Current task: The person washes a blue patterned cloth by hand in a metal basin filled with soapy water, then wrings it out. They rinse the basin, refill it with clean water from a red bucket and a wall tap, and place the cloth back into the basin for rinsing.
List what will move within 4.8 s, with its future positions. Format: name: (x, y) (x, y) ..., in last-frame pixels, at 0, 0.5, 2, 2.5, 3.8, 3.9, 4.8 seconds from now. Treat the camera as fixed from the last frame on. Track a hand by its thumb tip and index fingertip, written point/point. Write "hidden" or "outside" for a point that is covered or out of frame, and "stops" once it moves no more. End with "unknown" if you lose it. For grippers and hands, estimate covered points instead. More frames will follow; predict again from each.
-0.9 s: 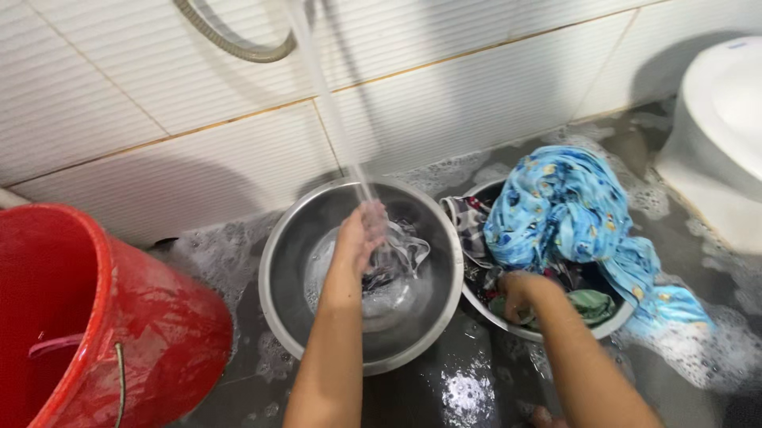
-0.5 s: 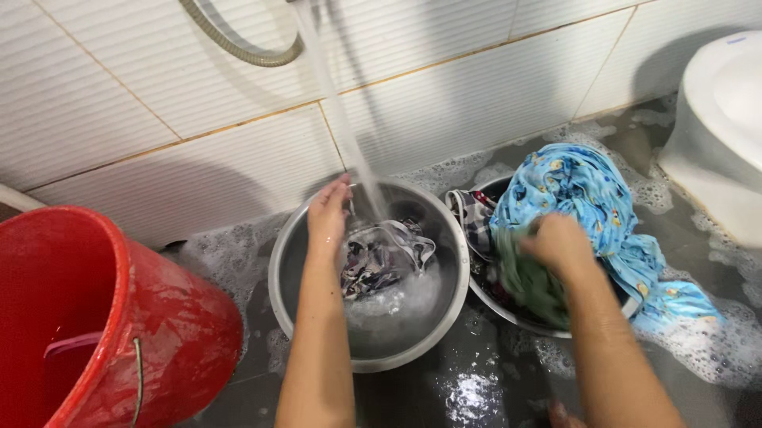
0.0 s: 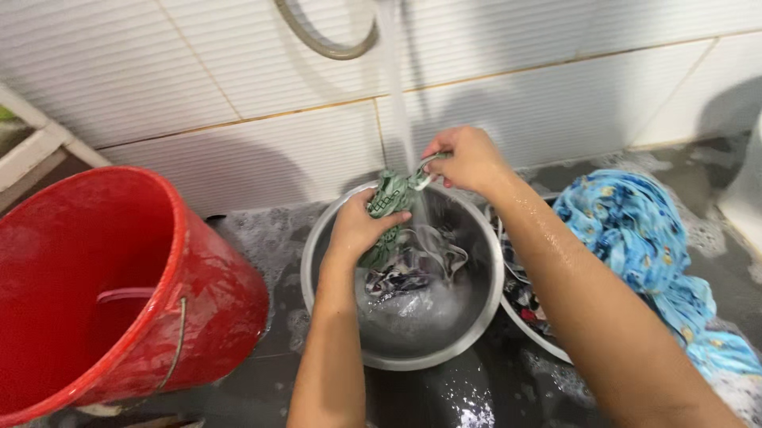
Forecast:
green cloth: (388, 209) (405, 225) (432, 221) stops
plaid garment with red patches: (506, 244) hidden (518, 268) (557, 166) (385, 284) stops
blue patterned cloth: (631, 238) (631, 238) (631, 238) (631, 238) (553, 149) (527, 137) (540, 117)
left hand: (410, 218)/(389, 197) (391, 198)/(381, 191) (410, 236)/(399, 234) (374, 161)/(368, 152) (399, 182)/(378, 150) (401, 181)/(374, 137) (371, 164)/(376, 158)
right hand: (427, 166)/(422, 162) (402, 173)/(404, 156) (516, 247)/(514, 234) outside (607, 143)/(615, 150) (597, 134)/(613, 143) (507, 262)/(512, 260)

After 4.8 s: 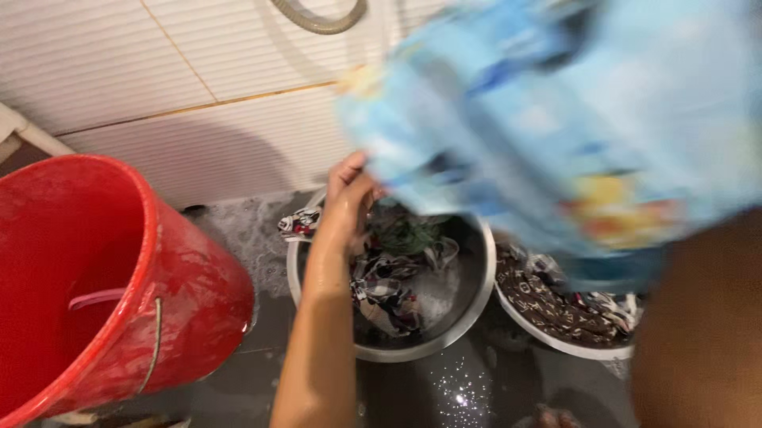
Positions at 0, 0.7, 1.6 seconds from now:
blue patterned cloth: (560, 125) outside (620, 287)
brown patterned clothes bundle: (562, 304) (562, 304) (466, 210)
left hand: (375, 171)/(380, 164) (547, 311)/(564, 277) (401, 237)/(377, 183)
right hand: (519, 277)/(525, 275) outside (497, 180)/(493, 167)

